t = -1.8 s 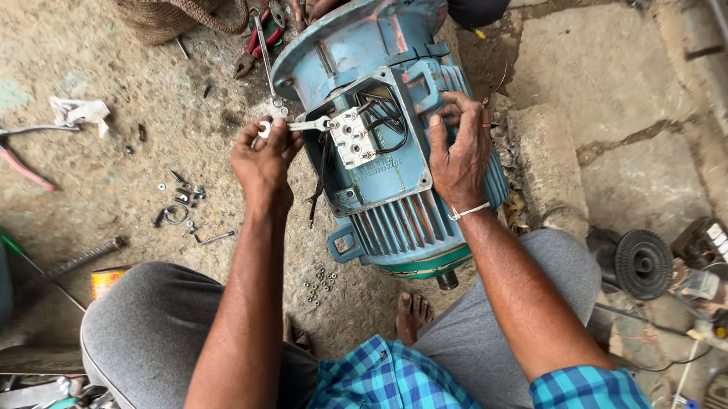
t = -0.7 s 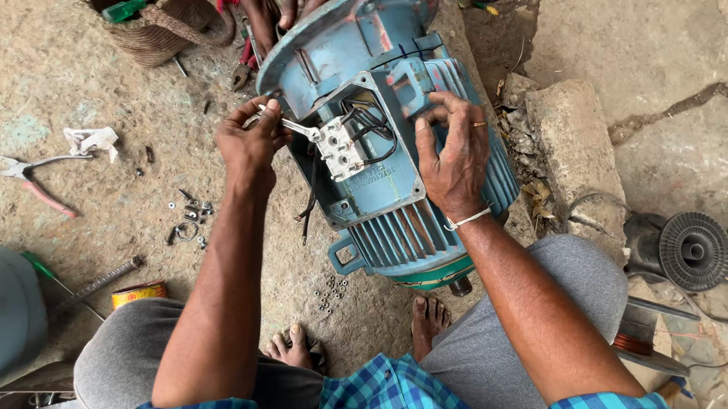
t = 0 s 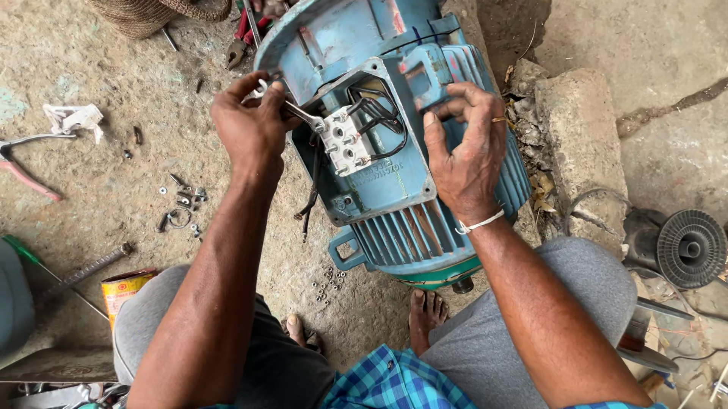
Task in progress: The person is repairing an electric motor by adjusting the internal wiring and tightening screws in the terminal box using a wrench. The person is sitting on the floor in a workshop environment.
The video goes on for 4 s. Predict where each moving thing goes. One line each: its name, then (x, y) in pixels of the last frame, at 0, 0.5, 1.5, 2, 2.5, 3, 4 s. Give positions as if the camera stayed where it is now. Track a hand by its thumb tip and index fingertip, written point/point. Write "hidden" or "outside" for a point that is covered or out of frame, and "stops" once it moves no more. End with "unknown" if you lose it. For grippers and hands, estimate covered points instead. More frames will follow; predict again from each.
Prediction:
small silver wrench: (291, 107) (305, 80) (302, 84) (293, 100) (309, 82) (326, 67) (293, 105)
left hand: (278, 88)/(268, 74) (309, 60)/(301, 40) (294, 49)/(290, 37) (279, 72)/(271, 60) (308, 58)/(304, 41) (338, 64)/(330, 46) (279, 79)/(273, 70)

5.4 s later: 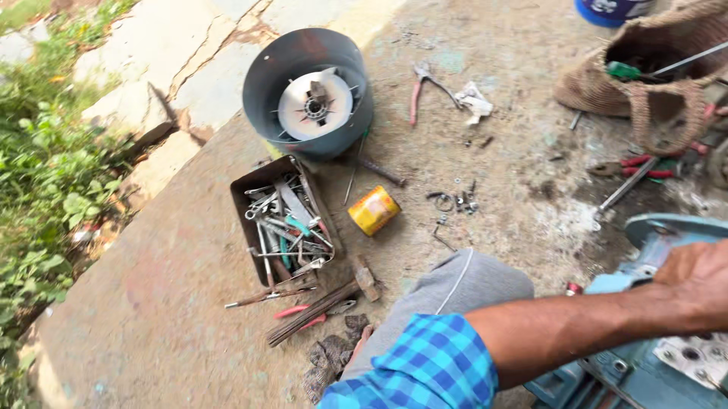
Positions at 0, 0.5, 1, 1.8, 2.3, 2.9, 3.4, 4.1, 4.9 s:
small silver wrench: hidden hidden hidden (674, 315) (667, 315) (725, 329) outside outside outside

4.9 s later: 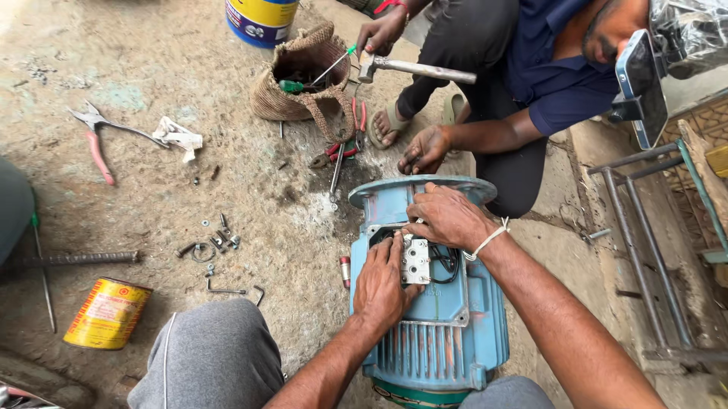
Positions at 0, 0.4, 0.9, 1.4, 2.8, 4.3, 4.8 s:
small silver wrench: (419, 222) (418, 225) (417, 230) (416, 235) (422, 243) (418, 234) (421, 233)
right hand: (406, 232)/(413, 216) (407, 236)/(413, 219) (416, 243)/(416, 228) (420, 240)/(418, 227) (423, 274)/(422, 231) (416, 233)/(415, 216) (434, 272)/(421, 222)

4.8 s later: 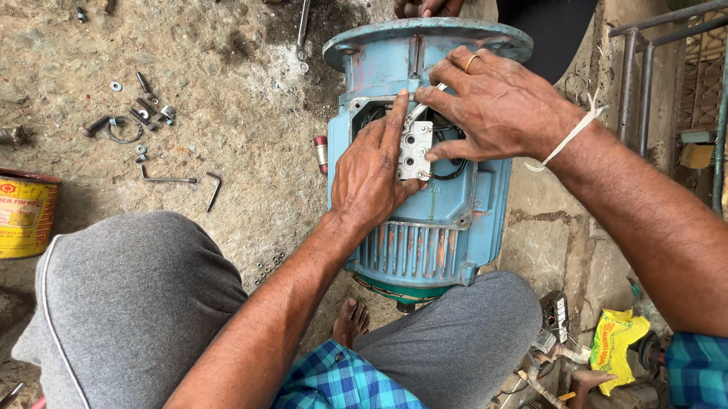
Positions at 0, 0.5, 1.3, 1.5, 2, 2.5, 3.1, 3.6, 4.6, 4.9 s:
small silver wrench: (424, 103) (425, 112) (430, 115) (428, 111) (428, 101) (425, 97) (422, 98) (427, 120) (414, 87) (408, 93)
right hand: (435, 157)/(426, 87) (422, 158)/(431, 92) (431, 153)/(424, 108) (458, 113)/(428, 106) (422, 109)/(436, 86) (426, 121)/(428, 78) (424, 162)/(420, 86) (417, 161)/(438, 102) (438, 76)/(409, 79) (422, 106)/(403, 84)

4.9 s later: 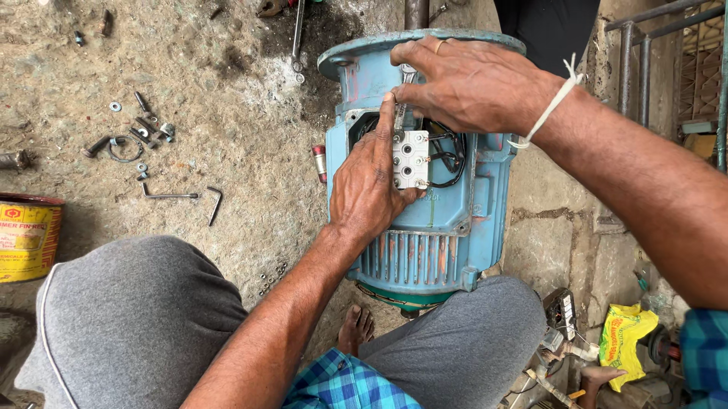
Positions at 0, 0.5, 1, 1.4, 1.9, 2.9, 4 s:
small silver wrench: (404, 100) (407, 103) (419, 112) (426, 121) (428, 99) (418, 111) (415, 111)
right hand: (418, 112)/(398, 91) (420, 145)/(403, 84) (416, 145)/(435, 90) (409, 147)/(447, 113) (439, 105)/(446, 92) (415, 108)/(416, 93) (421, 151)/(413, 102)

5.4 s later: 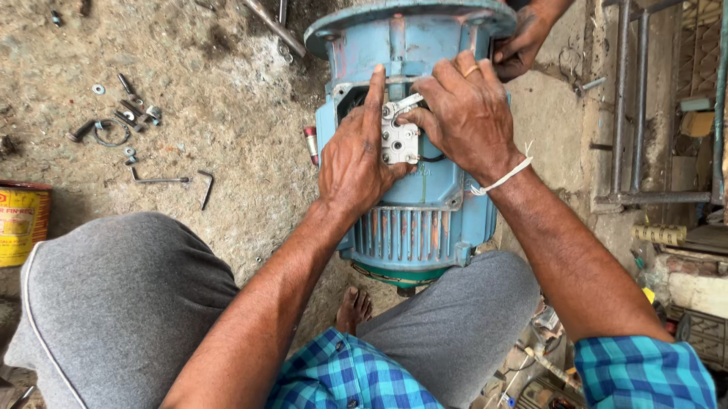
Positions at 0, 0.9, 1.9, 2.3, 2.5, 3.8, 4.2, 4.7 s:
small silver wrench: (412, 100) (422, 70) (408, 86) (405, 86) (403, 90) (412, 96) (413, 99) (425, 72)
right hand: (402, 125)/(419, 91) (439, 69)/(437, 61) (419, 128)/(408, 72) (412, 123)/(400, 74) (413, 122)/(405, 73) (406, 123)/(416, 85) (402, 124)/(416, 87) (446, 77)/(431, 63)

